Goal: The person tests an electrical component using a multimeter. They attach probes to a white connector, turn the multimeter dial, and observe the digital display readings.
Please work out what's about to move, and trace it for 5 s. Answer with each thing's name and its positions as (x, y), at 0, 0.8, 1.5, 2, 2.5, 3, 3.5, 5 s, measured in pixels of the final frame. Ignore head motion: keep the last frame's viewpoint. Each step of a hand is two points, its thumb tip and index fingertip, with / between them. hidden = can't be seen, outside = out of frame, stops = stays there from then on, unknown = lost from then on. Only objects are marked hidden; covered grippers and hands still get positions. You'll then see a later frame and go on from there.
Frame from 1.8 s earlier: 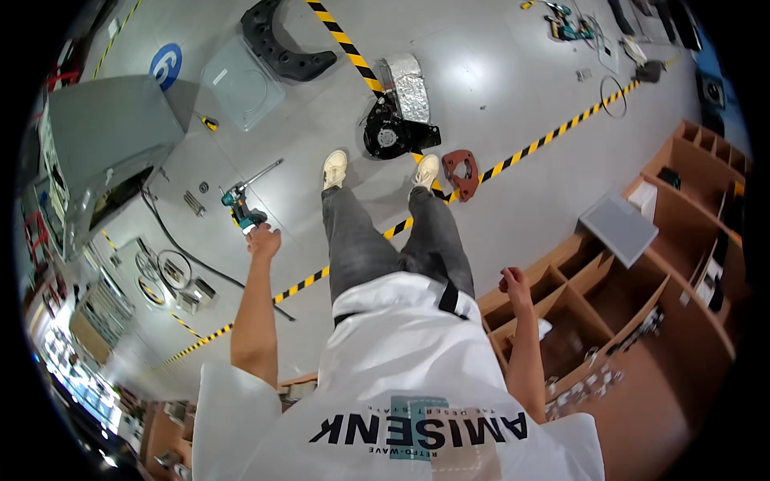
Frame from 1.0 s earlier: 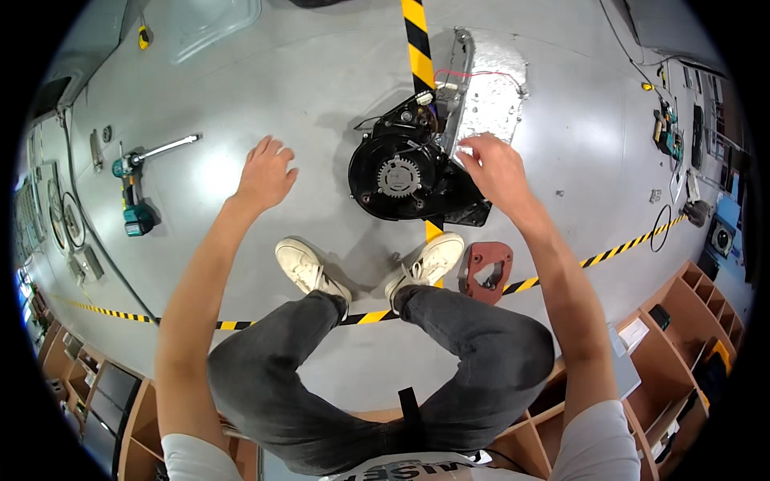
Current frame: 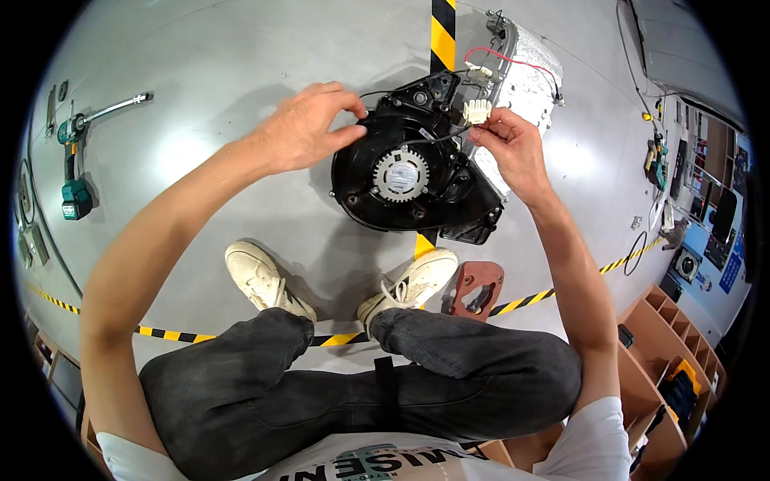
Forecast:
white wire connector: (476, 112) (466, 187) (469, 197) (463, 197) (459, 158) (428, 99) (375, 66) (324, 70)
left hand: (357, 132)/(357, 117) (455, 204)/(451, 183) (455, 210)/(452, 191) (454, 207)/(450, 190) (452, 167)/(440, 167) (424, 103)/(417, 120) (375, 74)/(376, 90) (324, 72)/(325, 86)
right hand: (475, 135)/(476, 126) (476, 178)/(473, 170) (476, 187)/(473, 179) (472, 185)/(470, 178) (465, 179)/(468, 167) (481, 146)/(484, 131) (487, 137)/(488, 134) (459, 162)/(460, 158)

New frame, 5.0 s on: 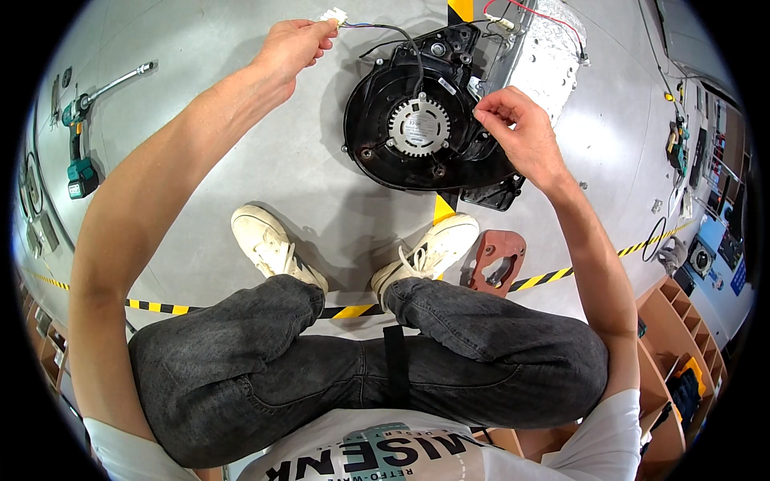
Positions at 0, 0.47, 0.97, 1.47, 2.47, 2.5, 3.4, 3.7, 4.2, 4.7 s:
white wire connector: (334, 17) (335, 18) (374, 16) (461, 36) (544, 9) (544, 9) hidden hidden hidden hidden
left hand: (335, 23)/(337, 39) (336, 23)/(339, 39) (375, 30)/(378, 47) (425, 83)/(426, 93) (125, 382)/(126, 375) (130, 391)/(130, 381) unknown
right hand: (482, 115)/(483, 112) (482, 115)/(483, 112) (483, 103)/(484, 91) (473, 84)/(475, 79) (551, 391)/(544, 386) (551, 396)/(544, 392) unknown

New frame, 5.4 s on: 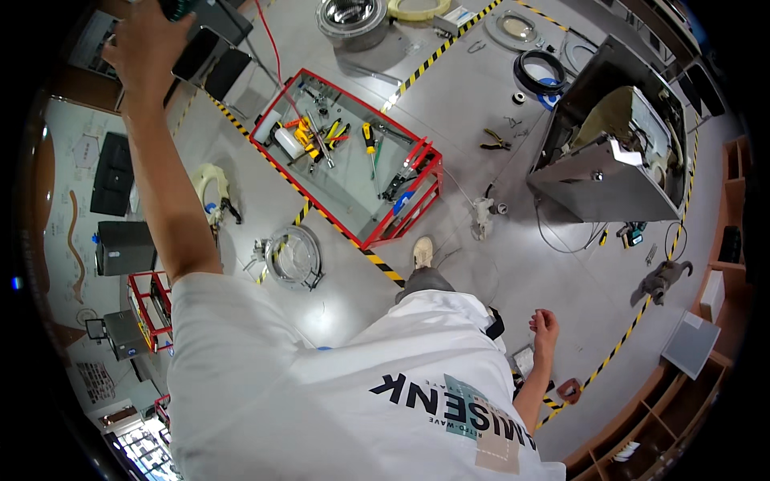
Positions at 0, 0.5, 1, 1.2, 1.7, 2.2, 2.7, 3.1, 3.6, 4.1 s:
green digital multimeter: (178, 7) (499, 27) (723, 359) hidden (722, 324) (644, 414) (624, 435) (601, 430) (559, 432) (519, 400)
red and black test probes: hidden hidden hidden (637, 401) (537, 443) hidden hidden hidden hidden (504, 408)
right hand: (540, 312)/(537, 311) (582, 372)/(580, 370) (649, 386)/(700, 385) (634, 370)/(636, 366) (551, 438)/(549, 436) (627, 423)/(623, 429) (620, 435)/(614, 429) (605, 430)/(600, 425) (564, 434)/(561, 434) (519, 402)/(515, 403)

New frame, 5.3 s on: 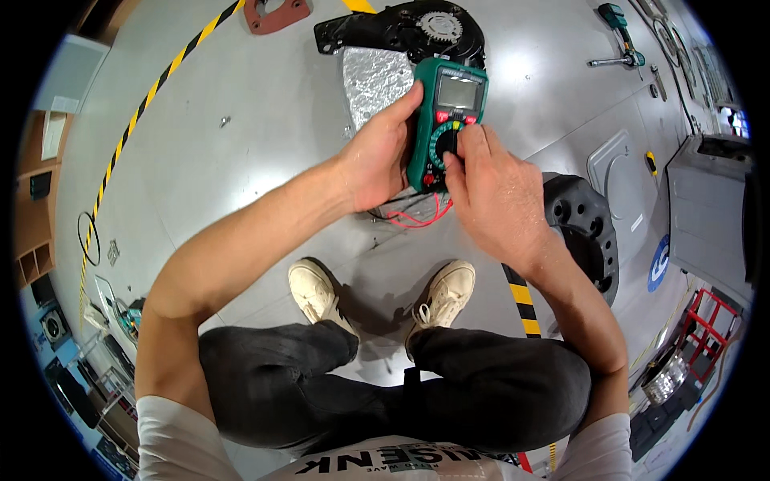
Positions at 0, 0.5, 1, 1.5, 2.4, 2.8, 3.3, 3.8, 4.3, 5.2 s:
white wire connector: (471, 97) (471, 97) (471, 97) (471, 97) (471, 97) (471, 97) (471, 97) (475, 97) (480, 83) (457, 87)
green digital multimeter: (448, 125) (446, 169) (439, 145) (434, 152) (436, 160) (433, 176) (375, 147) (288, 173) (301, 178) (296, 158)
red and black test probes: hidden (526, 144) (509, 142) (491, 154) (487, 158) (487, 161) (498, 156) (505, 153) (507, 132) (505, 152)
left hand: (417, 85)/(464, 111) (443, 125)/(467, 155) (429, 112)/(460, 139) (421, 122)/(451, 148) (422, 128)/(452, 159) (422, 144)/(449, 172) (352, 111)/(389, 140) (271, 156)/(296, 169) (285, 166)/(297, 176) (454, 71)/(457, 79)
right hand: (459, 162)/(471, 156) (480, 189)/(470, 183) (461, 174)/(466, 157) (445, 181)/(451, 165) (452, 190)/(445, 174) (450, 214)/(439, 196) (492, 172)/(498, 167) (462, 104)/(482, 86) (470, 78)/(479, 95) (475, 97)/(492, 85)

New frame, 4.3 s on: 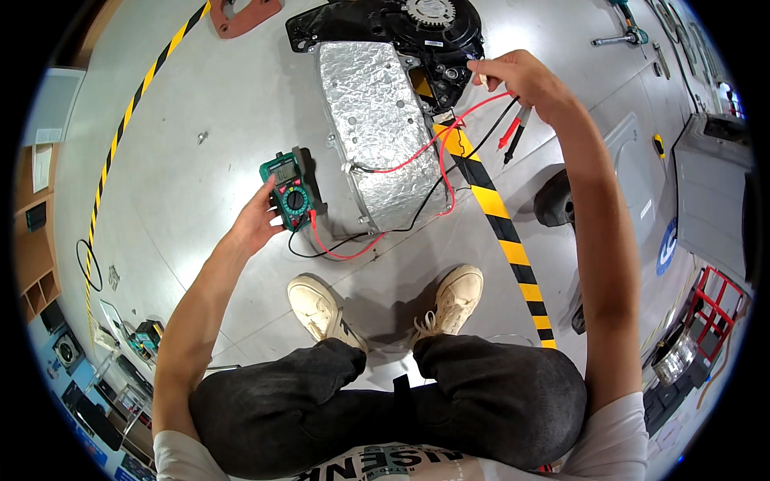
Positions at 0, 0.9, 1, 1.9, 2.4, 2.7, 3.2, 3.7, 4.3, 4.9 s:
white wire connector: (484, 75) (457, 79) (452, 74) (467, 96) (467, 94) (470, 89) (436, 43) (446, 46) (455, 47) (459, 45)
green digital multimeter: (289, 191) (295, 206) stops
red and black test probes: (516, 129) (515, 155) (512, 157) (477, 178) (540, 145) (529, 143) (510, 93) (513, 84) (521, 83) (521, 84)
left hand: (271, 178)/(287, 186) (452, 60)/(455, 69) (443, 58)/(446, 65) (471, 204)/(468, 211) (463, 79)/(446, 94) (458, 79)/(448, 87) (421, 41)/(432, 48) (429, 42)/(440, 49) (435, 43)/(444, 50) (439, 42)/(448, 50)
right hand: (471, 68)/(482, 86) (480, 93)/(497, 75) (499, 121)/(515, 91) (490, 204)/(472, 171) (541, 137)/(529, 127) (541, 130)/(520, 118) (527, 76)/(496, 74) (523, 68)/(498, 64) (529, 67)/(505, 65) (521, 66)/(508, 65)

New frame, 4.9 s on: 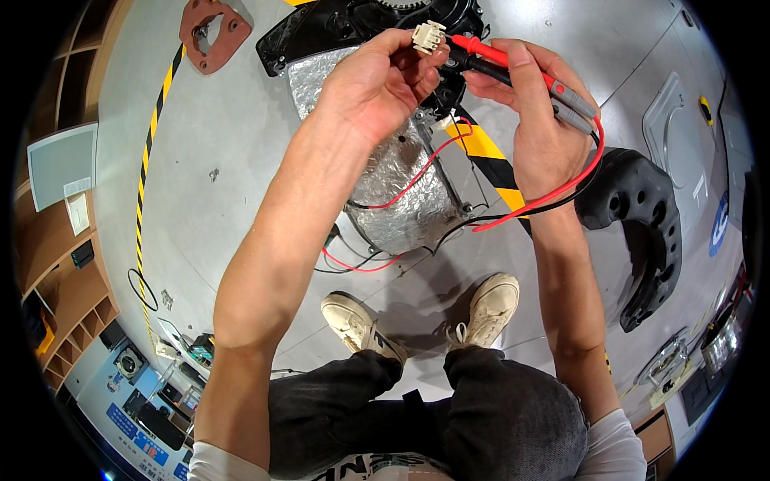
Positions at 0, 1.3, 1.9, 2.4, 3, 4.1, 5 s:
white wire connector: (428, 36) hidden (501, 19) (515, 18) (510, 20) (516, 26) (476, 50)
red and black test probes: (522, 77) hidden (572, 53) (580, 55) (579, 56) (580, 61) (566, 92)
left hand: (410, 33)/(425, 41) (472, 4)/(480, 6) (482, 13)/(497, 24) (483, 15)/(504, 25) (488, 15)/(501, 24) (489, 16)/(506, 25) (479, 45)/(488, 44)

